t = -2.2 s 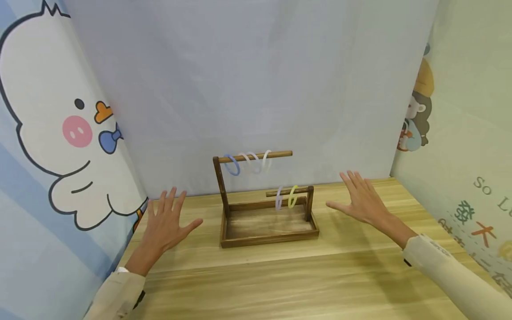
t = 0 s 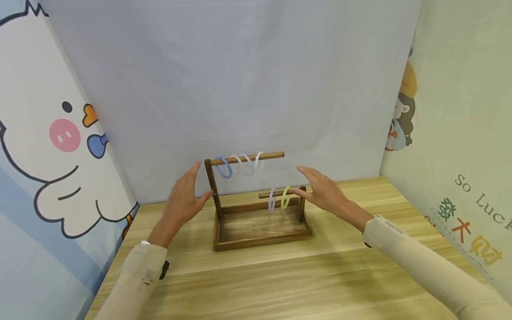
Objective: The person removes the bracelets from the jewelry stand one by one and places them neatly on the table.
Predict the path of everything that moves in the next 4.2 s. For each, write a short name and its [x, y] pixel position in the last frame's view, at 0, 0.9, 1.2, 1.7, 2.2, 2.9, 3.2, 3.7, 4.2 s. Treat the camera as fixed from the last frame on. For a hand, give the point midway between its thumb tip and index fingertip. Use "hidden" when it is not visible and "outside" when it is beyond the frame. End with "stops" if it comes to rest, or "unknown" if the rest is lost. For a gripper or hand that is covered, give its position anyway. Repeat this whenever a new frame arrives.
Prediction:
left hand: [206, 176] [210, 170] stops
right hand: [290, 178] [268, 174] [262, 173] [256, 172] [254, 170] [251, 170] [254, 169] [258, 168] [260, 167]

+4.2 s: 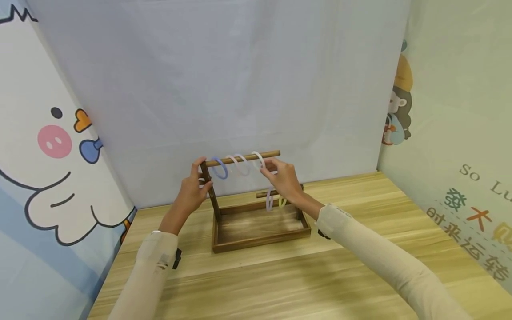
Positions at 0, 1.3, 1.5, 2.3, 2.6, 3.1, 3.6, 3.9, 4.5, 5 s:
white bracelet: [258, 163] [266, 161] [267, 162] [276, 160] [278, 159] [286, 161] [287, 165] [285, 167] [270, 176] [257, 186]
right hand: [257, 167] [267, 162] [269, 162] [276, 161] [280, 160] [286, 159] [288, 163] [286, 166] [273, 173] [261, 182]

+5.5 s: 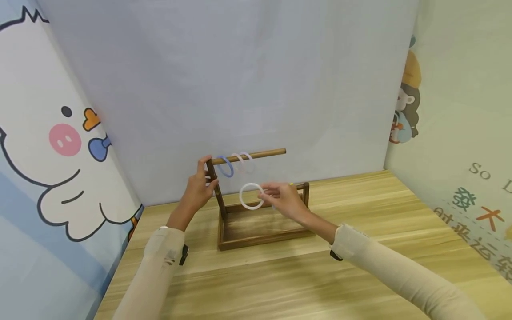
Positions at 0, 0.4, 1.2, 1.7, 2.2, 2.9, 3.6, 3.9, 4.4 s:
white bracelet: [252, 196] [243, 211] [235, 235] [232, 250] [232, 254] [230, 258] [230, 260] stops
right hand: [256, 192] [247, 204] [239, 224] [236, 238] [235, 242] [237, 247] stops

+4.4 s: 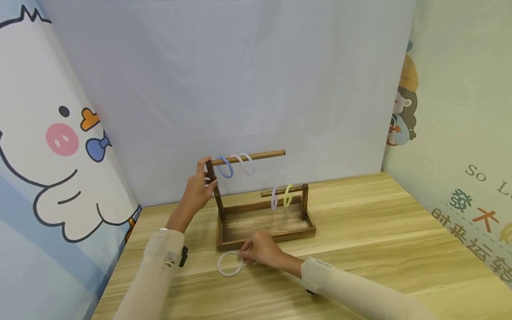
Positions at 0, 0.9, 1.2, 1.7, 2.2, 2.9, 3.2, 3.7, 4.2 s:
right hand: [238, 250] [239, 228] [240, 217] [243, 197] [246, 190] [249, 180] [249, 175] [246, 170] [246, 167]

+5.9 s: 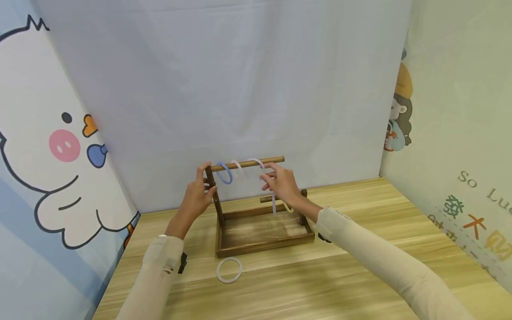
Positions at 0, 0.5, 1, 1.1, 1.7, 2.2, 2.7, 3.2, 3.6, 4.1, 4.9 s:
pale lavender bracelet: [254, 170] [263, 169] [271, 168] [273, 168] [282, 167] [288, 165] [291, 170] [288, 174] [282, 177] [272, 186] [256, 211]
right hand: [257, 171] [265, 170] [273, 169] [274, 169] [284, 167] [289, 167] [292, 171] [289, 174] [284, 177] [276, 184] [263, 208]

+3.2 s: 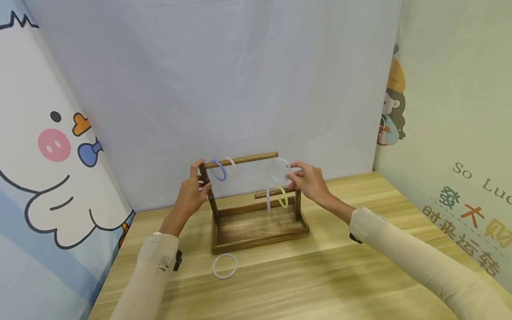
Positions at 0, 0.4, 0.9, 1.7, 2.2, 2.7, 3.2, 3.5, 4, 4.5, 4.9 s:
pale lavender bracelet: [281, 171] [276, 173] [266, 182] [250, 208] [250, 230] [250, 240] [249, 247] [250, 250] [250, 255] stops
right hand: [282, 171] [277, 173] [269, 180] [256, 204] [255, 223] [254, 233] [253, 239] [254, 242] [253, 246] [254, 247] [256, 249]

